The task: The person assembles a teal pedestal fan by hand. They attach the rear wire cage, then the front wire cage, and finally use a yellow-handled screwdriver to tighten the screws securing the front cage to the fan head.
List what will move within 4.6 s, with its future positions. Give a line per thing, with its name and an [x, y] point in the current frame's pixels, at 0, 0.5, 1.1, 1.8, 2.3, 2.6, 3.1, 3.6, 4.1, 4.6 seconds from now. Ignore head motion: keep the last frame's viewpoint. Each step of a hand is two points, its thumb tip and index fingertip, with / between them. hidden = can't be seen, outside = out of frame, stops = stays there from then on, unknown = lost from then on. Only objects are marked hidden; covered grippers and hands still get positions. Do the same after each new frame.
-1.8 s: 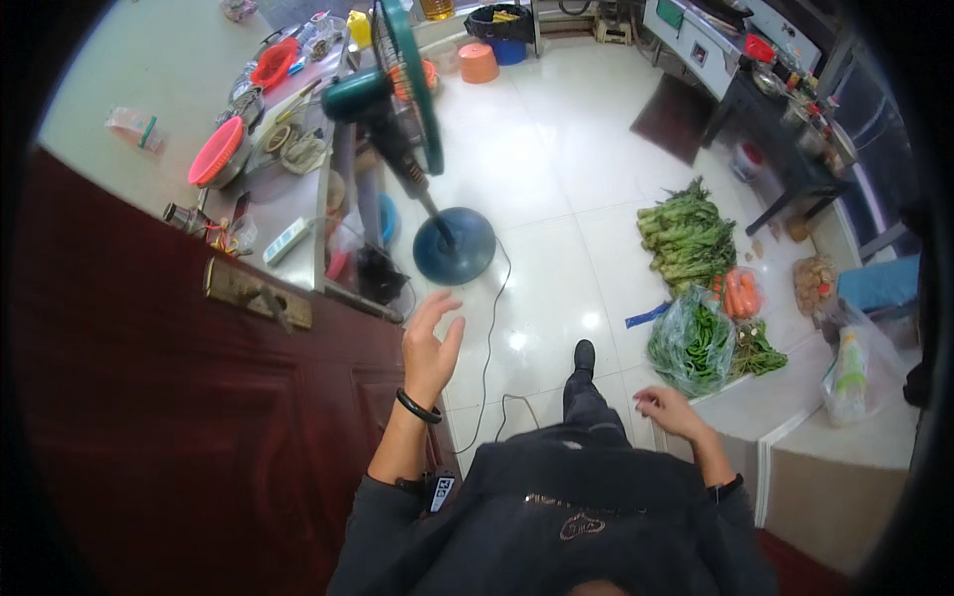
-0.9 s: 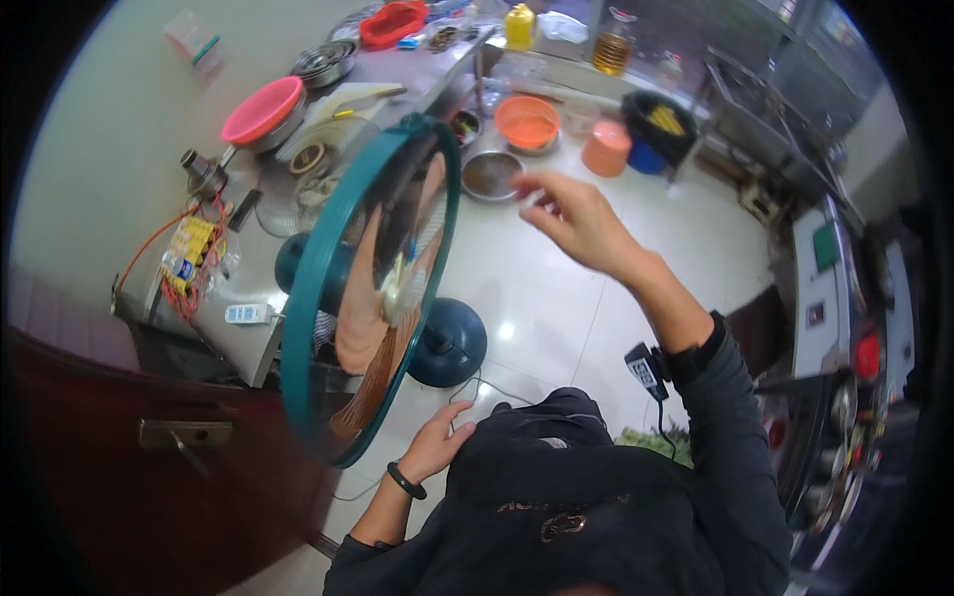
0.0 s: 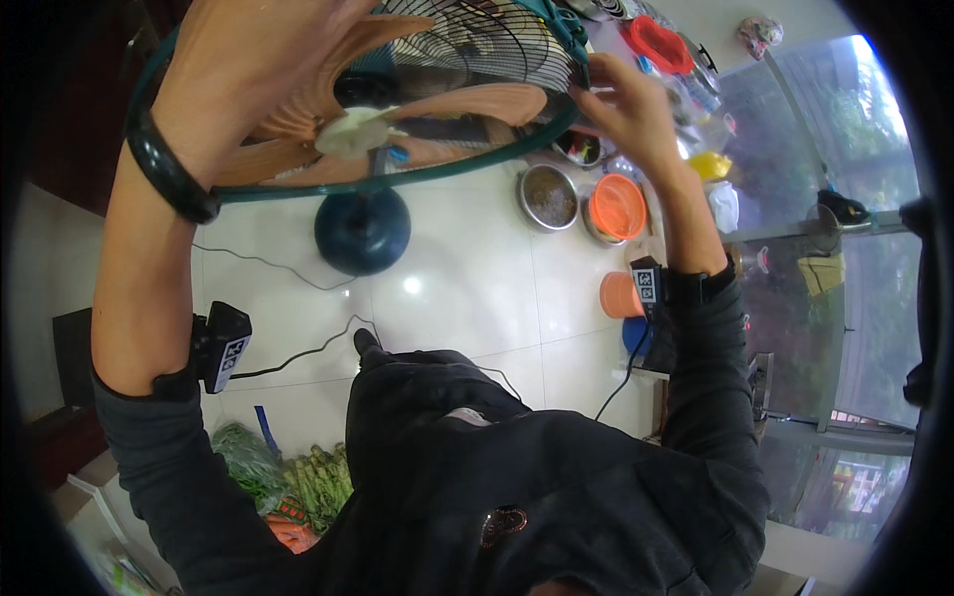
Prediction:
teal-rimmed fan head cage: [373, 89] [403, 88] [384, 108] [402, 115] [409, 118] [412, 120] [415, 119] [426, 114] [415, 109] [413, 105]
left hand: [373, 17]/outside [377, 43]/outside [418, 184]/[418, 180] [422, 194]/[420, 193] [427, 195]/[426, 194] [431, 194]/[427, 195] [432, 196]/[429, 195] [434, 200]/[430, 198] [376, 203]/[366, 199] [378, 206]/[369, 201]
right hand: [575, 91]/[573, 61] [576, 99]/[578, 67] [594, 123]/[591, 83] [602, 136]/[601, 95] [606, 146]/[603, 112] [590, 153]/[586, 121] [600, 159]/[596, 125] [627, 144]/[628, 107] stops

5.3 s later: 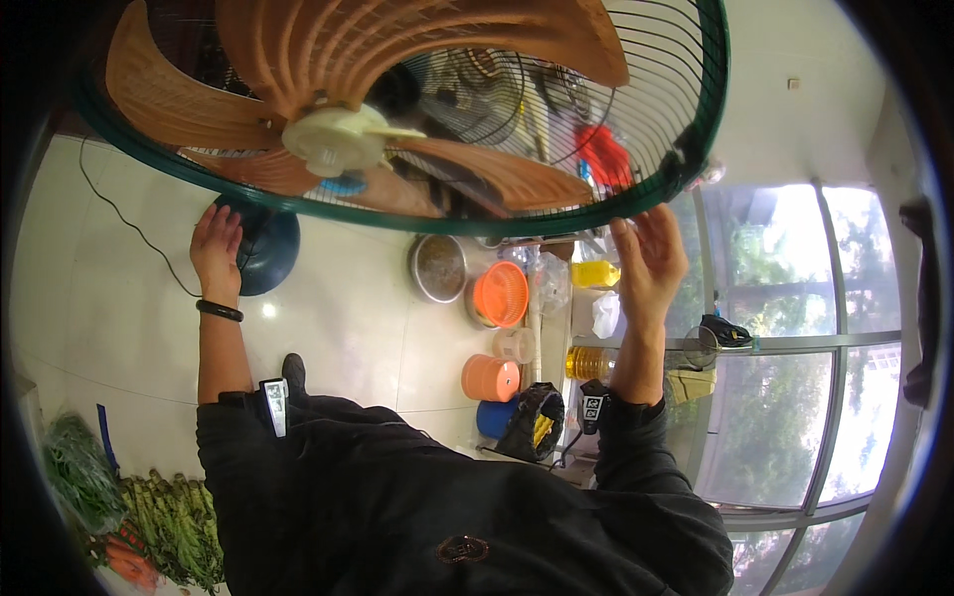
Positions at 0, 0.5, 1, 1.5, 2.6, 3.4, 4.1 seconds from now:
teal-rimmed fan head cage: [395, 104] [402, 101] [402, 100] [408, 104] [383, 68] [386, 21] [368, 10]
left hand: [217, 215]/[215, 206] [224, 224]/[222, 211] [226, 226]/[222, 207] [232, 236]/[228, 217] [136, 223]/[128, 203] unknown
right hand: [616, 223]/[636, 194] [629, 206]/[645, 187] [626, 203]/[647, 190] [627, 210]/[645, 195] [708, 134]/[722, 111] [652, 123]/[692, 107] [658, 145]/[697, 105]

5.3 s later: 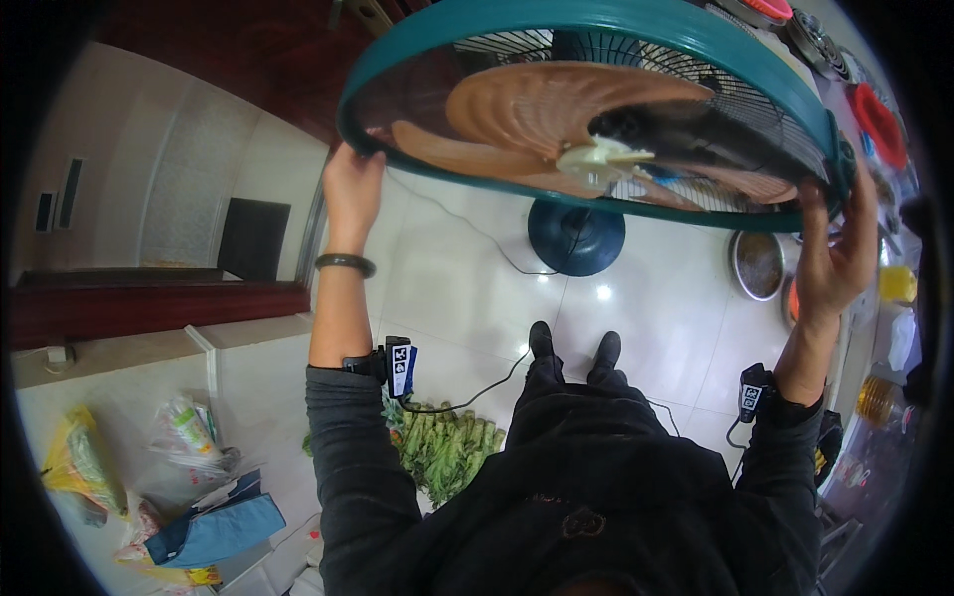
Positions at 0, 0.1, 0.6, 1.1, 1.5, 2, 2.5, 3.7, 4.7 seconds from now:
teal-rimmed fan head cage: [589, 119] [589, 119] [592, 121] [596, 121] [595, 121] [590, 117] [591, 167] [615, 146] [616, 151]
left hand: [380, 152]/[373, 134] [378, 153]/[371, 136] [374, 155]/[370, 138] [370, 154]/[367, 138] [370, 157]/[368, 144] [364, 157]/[348, 127] [340, 156]/[311, 124] [564, 194]/[565, 190] [560, 192]/[563, 195]
right hand: [813, 187]/[841, 146] [814, 188]/[843, 151] [816, 189]/[844, 152] [818, 193]/[849, 160] [825, 198]/[840, 163] [806, 204]/[808, 173] [750, 245]/[783, 228] [693, 216]/[693, 208] [695, 211]/[690, 202]

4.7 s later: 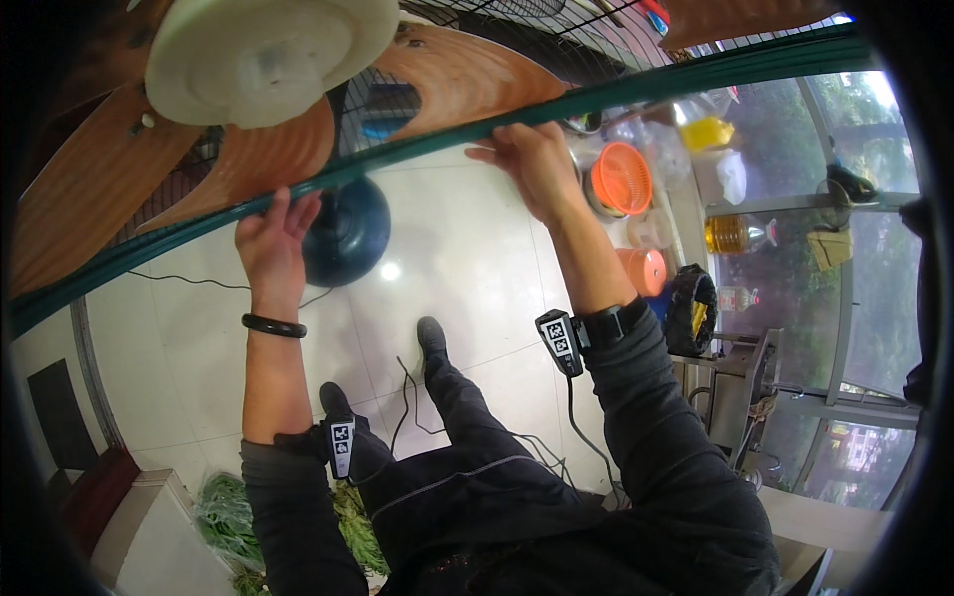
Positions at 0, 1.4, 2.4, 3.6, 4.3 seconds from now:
teal-rimmed fan head cage: [350, 82] [333, 87] [306, 93] [287, 108] [347, 28]
left hand: [280, 188]/[287, 190] [268, 198]/[271, 192] [271, 195]/[274, 190] [266, 193]/[271, 188] [265, 202]/[265, 199]
right hand: [503, 127]/[489, 117] [558, 122]/[573, 75] [552, 129]/[578, 82] [551, 126]/[566, 85] [574, 130]/[616, 77]

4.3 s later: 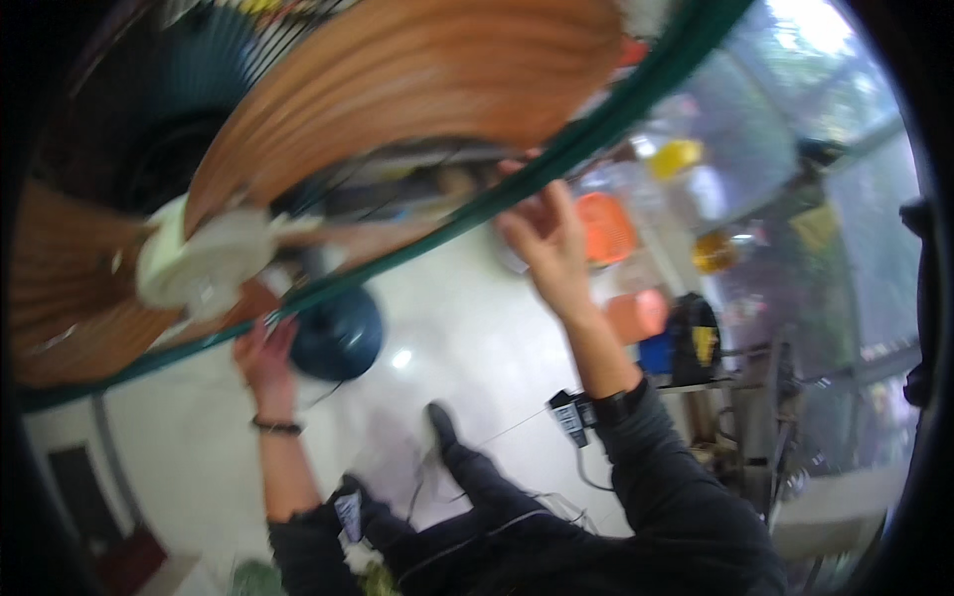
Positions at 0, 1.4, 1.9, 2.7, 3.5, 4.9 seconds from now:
teal-rimmed fan head cage: [283, 179] [165, 157] [142, 152] [198, 145] stops
black wire front cage: hidden hidden hidden [396, 58] [396, 58] outside
left hand: [258, 317]/[258, 314] [277, 300]/[282, 300] [281, 298]/[283, 297] [313, 436]/[295, 415] [442, 404]/[430, 389] [569, 332]/[543, 321]

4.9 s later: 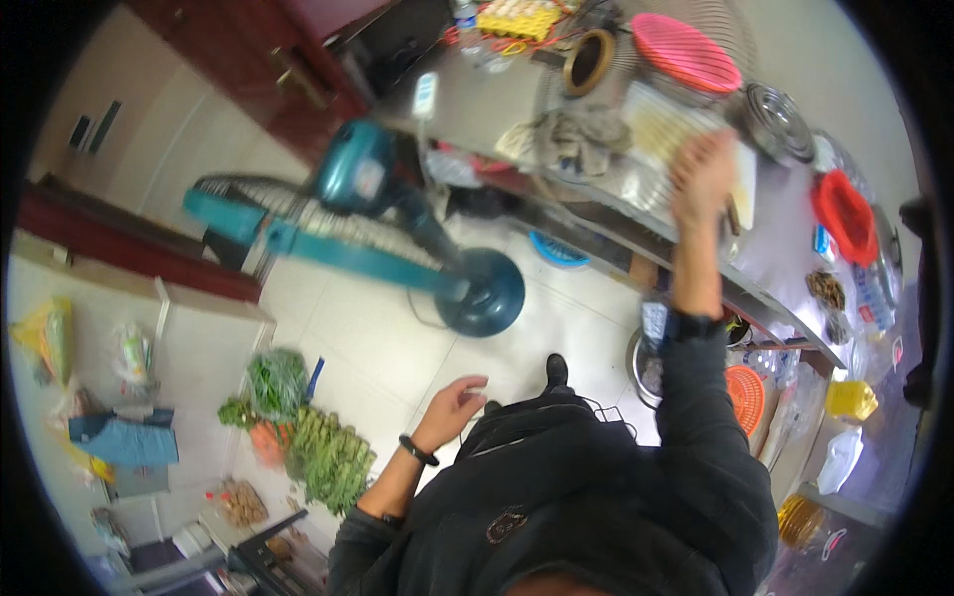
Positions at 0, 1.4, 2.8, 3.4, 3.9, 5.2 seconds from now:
black wire front cage: [599, 72] [365, 389] [341, 330] [349, 322] [351, 324] [391, 328]
left hand: [484, 401]/[486, 383] [337, 332]/[366, 307] [321, 258]/[347, 242] [318, 253]/[356, 239] [320, 251]/[359, 238] [318, 249]/[352, 234]
right hand: [727, 132]/[703, 149] [320, 511]/[346, 500] [291, 411]/[292, 315] [312, 390]/[367, 282] [318, 387]/[409, 279] unknown

